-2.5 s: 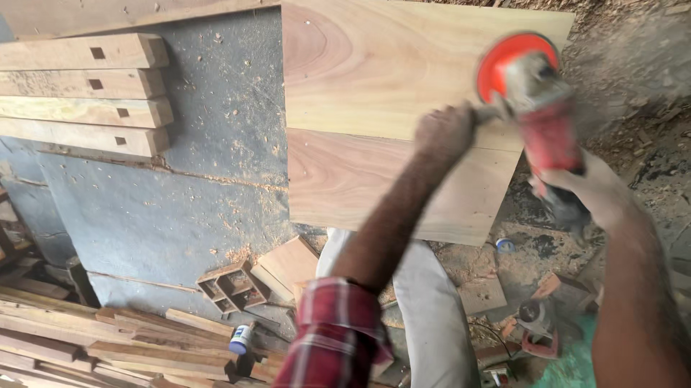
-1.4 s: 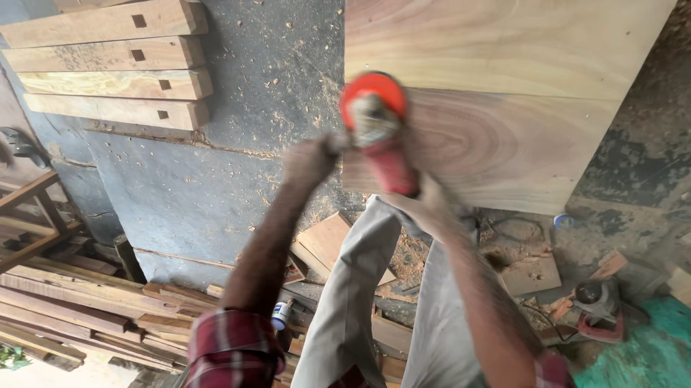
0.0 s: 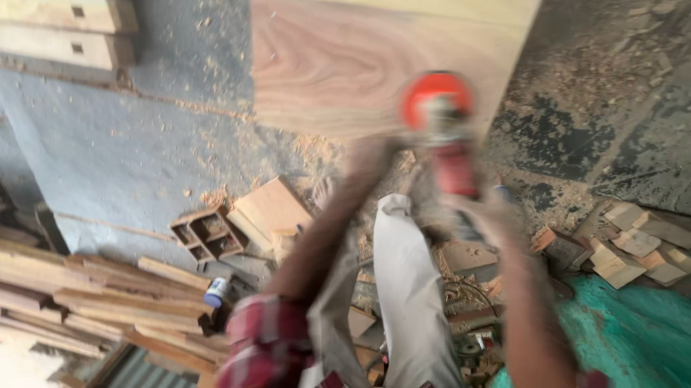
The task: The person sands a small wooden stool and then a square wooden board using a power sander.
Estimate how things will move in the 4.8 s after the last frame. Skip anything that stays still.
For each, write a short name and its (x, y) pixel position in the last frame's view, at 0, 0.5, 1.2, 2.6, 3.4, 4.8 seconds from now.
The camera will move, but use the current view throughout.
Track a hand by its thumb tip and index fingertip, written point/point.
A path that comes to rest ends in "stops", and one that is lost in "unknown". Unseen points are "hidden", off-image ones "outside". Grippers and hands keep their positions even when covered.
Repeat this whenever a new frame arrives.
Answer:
red power sander with orange disc: (446, 140) (336, 101) (491, 152) (293, 126) (351, 78) (540, 41)
left hand: (394, 145)/(398, 143) (290, 106)/(283, 115) (434, 137)/(424, 140) (252, 131)/(250, 135) (308, 92)/(305, 93) (481, 21)/(466, 25)
right hand: (447, 204)/(452, 195) (335, 159)/(345, 138) (476, 204)/(476, 200) (293, 187)/(316, 170) (359, 146)/(390, 83) (499, 98)/(558, 73)

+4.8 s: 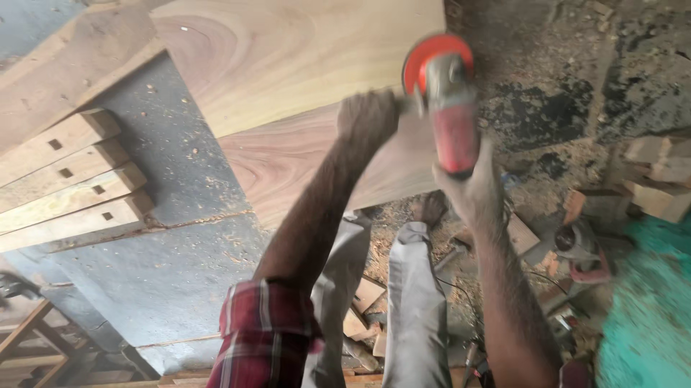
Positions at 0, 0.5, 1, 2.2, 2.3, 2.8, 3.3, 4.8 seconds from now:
red power sander with orange disc: (450, 106) (467, 83) (471, 78) (500, 26) (502, 12) (495, 16) (485, 50) (495, 254)
left hand: (396, 103)/(387, 108) (344, 115)/(308, 79) (332, 77)/(290, 44) (329, 69)/(289, 34) (326, 71)/(286, 37) (331, 72)/(292, 37) (333, 75)/(294, 38) (320, 138)/(280, 109)
right hand: (436, 170)/(477, 129) (446, 145)/(483, 115) (448, 143)/(485, 108) (508, 77)/(487, 80) (511, 67)/(488, 65) (481, 87)/(487, 60) (465, 117)/(484, 91) (478, 294)/(491, 274)

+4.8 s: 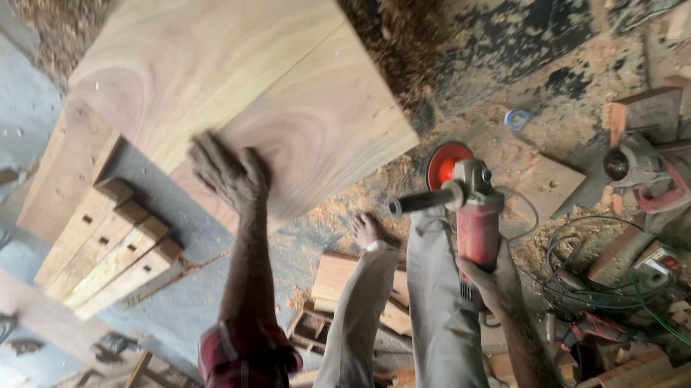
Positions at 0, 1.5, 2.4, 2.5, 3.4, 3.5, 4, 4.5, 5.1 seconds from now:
red power sander with orange disc: (476, 210) outside outside outside (422, 168) (417, 158) (375, 80) (416, 123) outside
left hand: (250, 146)/(205, 131) (236, 140)/(190, 136) (234, 139)/(187, 135) stops
right hand: (462, 260)/(481, 234) (370, 25)/(382, 13) (304, 16)/outside (310, 21)/outside (402, 219)/(439, 186) (398, 209)/(432, 190) (369, 146)/(403, 99) (413, 186)/(442, 145) outside

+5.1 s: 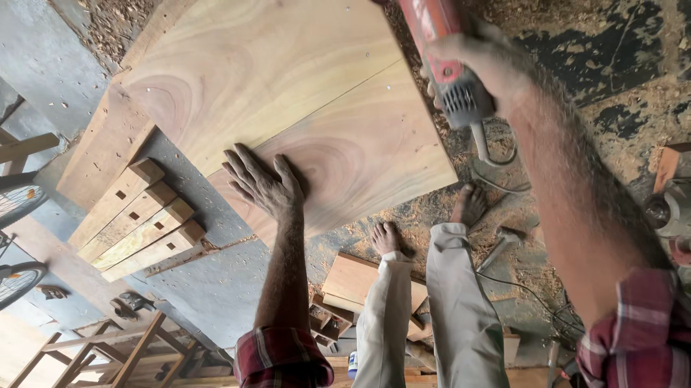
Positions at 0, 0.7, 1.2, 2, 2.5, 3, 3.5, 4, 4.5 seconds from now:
red power sander with orange disc: (435, 27) (480, 170) (489, 240) (430, 14) (462, 166) outside outside (480, 207) (394, 58)
left hand: (278, 154)/(235, 146) (278, 153)/(237, 144) (281, 153)/(240, 145) (282, 153)/(238, 146) (278, 147)/(234, 140) (272, 149)/(229, 142) (271, 148)/(227, 142) (300, 111)/(254, 82) (238, 95)/(189, 55)
right hand: (436, 51)/(431, 28) (486, 226)/(480, 188) (484, 295)/(498, 256) (417, 73)/(445, 32) (437, 223)/(474, 188) (384, 39)/(399, 7) (403, 41)/(409, 3) (476, 259)/(483, 220) (393, 135)/(420, 84)

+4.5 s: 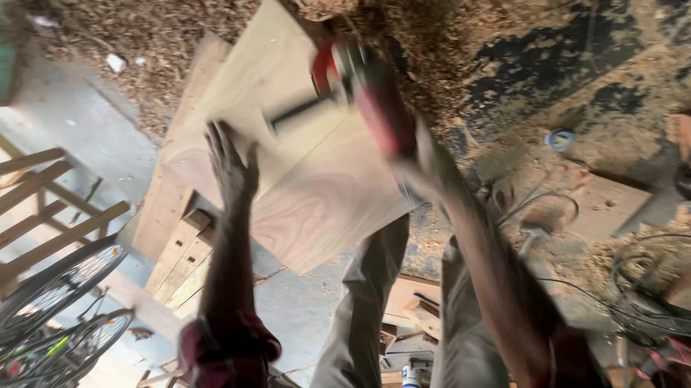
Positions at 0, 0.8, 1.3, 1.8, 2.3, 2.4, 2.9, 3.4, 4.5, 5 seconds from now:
red power sander with orange disc: (375, 97) (548, 262) (463, 233) (383, 99) (445, 111) (451, 137) (443, 144) (441, 100) (558, 140) (399, 204)
wooden stool with square board top: (286, 151) (286, 151) (286, 151) (286, 151) (286, 151) (286, 151) (286, 151) (286, 151) (268, 226) (240, 226)
left hand: (258, 144)/(217, 120) (416, 162)/(411, 127) (351, 70)/(340, 55) (241, 64)/(221, 39) (382, 170)/(348, 140) (382, 172)/(344, 147) (381, 175)/(340, 154) (372, 162)/(338, 140) (369, 271)/(370, 269) (251, 217)/(226, 234)
right hand: (383, 161)/(403, 113) (523, 311)/(550, 286) (452, 282)/(481, 248) (391, 162)/(417, 119) (458, 144)/(456, 155) (475, 170)/(463, 160) (464, 172)/(446, 166) (474, 122)/(455, 139) (580, 192)/(570, 189) (414, 250)/(422, 217)

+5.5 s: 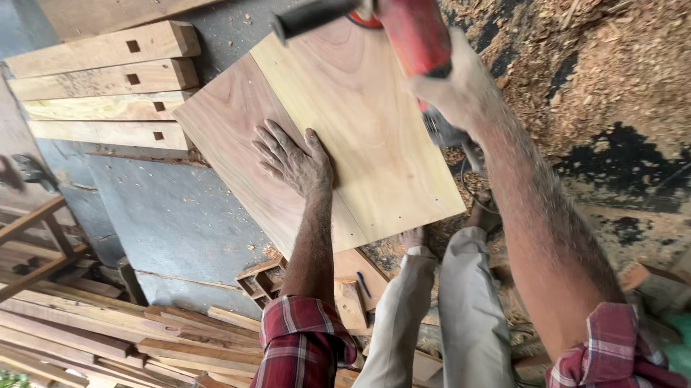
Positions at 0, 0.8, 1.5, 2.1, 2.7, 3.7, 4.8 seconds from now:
red power sander with orange disc: (410, 30) (398, 48) (506, 272) (504, 258) (483, 245) (460, 141) (483, 204)
right hand: (410, 95)/(433, 54) (398, 114)/(430, 62) (484, 324)/(516, 300) (487, 306)/(506, 284) (487, 297)/(494, 265) (465, 195)/(462, 163) (472, 260)/(507, 219)

